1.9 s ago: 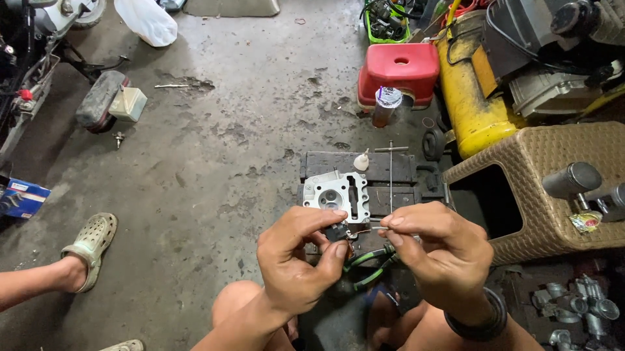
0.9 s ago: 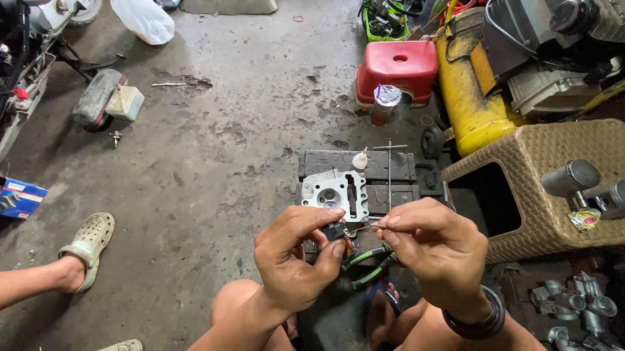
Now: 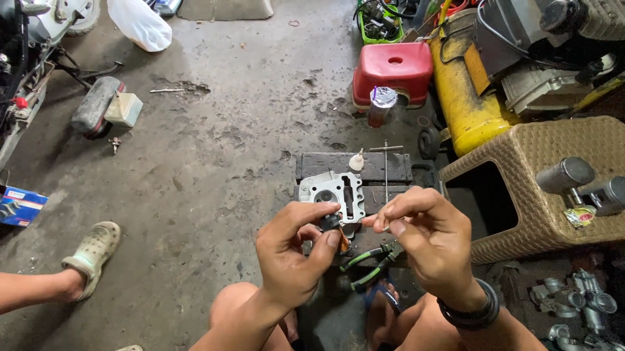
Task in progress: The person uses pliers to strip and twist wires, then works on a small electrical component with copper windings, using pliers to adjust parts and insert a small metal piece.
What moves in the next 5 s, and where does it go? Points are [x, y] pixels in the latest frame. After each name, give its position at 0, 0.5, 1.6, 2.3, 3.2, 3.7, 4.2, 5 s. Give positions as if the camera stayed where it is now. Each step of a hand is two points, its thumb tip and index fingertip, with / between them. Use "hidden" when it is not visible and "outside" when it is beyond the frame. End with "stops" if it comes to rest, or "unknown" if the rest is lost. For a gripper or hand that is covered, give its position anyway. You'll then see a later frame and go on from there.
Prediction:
left hand: [332, 229]/[334, 208] [335, 220]/[337, 202] [337, 242]/[336, 221] [343, 239]/[342, 219] stops
right hand: [391, 222]/[391, 219] [385, 227]/[386, 232] [383, 240]/[425, 206] [397, 235]/[419, 203] [399, 242]/[416, 205] [400, 249]/[420, 215] [404, 250]/[425, 220] [379, 233]/[397, 224]

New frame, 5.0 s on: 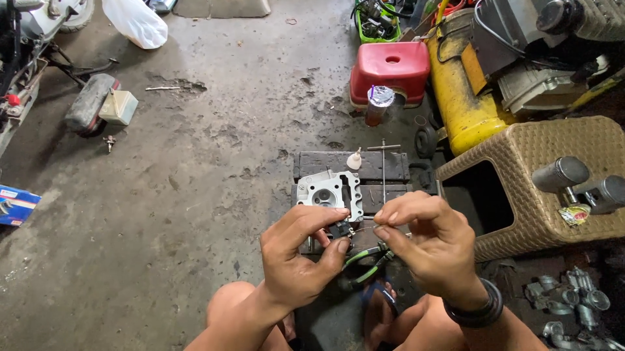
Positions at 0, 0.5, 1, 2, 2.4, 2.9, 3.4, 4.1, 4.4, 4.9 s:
right hand: [378, 232]/[396, 223] [378, 232]/[398, 226] [376, 233]/[396, 228] [378, 231]/[394, 228] [378, 231]/[392, 228] [375, 233]/[390, 227] stops

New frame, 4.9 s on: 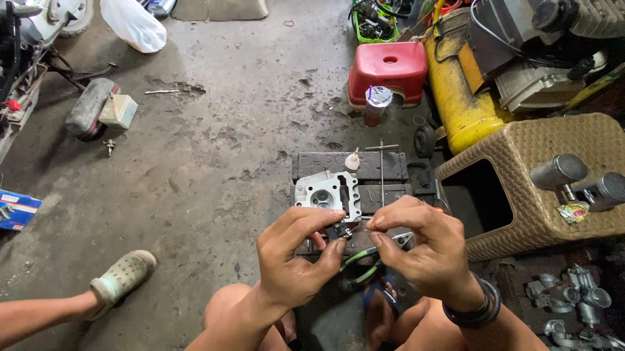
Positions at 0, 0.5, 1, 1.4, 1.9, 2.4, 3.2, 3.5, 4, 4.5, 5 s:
small copper-wound coil with black end and wire lead: [337, 233] [340, 229] [341, 229] [343, 229] [345, 229] [346, 223] [334, 193] [328, 184] [327, 180] [323, 185] [323, 191]
left hand: [341, 236]/[340, 218] [338, 220]/[341, 200] [338, 221]/[343, 203] [339, 219]/[345, 205] [345, 220]/[346, 205] [339, 218]/[341, 201] [326, 191]/[325, 170] [320, 191]/[310, 164] [249, 217]/[245, 199] [277, 227]/[277, 214] [326, 217]/[329, 206]
right hand: [371, 232]/[381, 225] [410, 199]/[401, 182] [358, 215]/[354, 213] [362, 217]/[361, 213] [362, 215]/[361, 214] [357, 207]/[359, 206] [346, 214]/[347, 199] [339, 199]/[344, 190] [337, 188]/[341, 181] [351, 157]/[337, 171] [337, 206]/[330, 183]

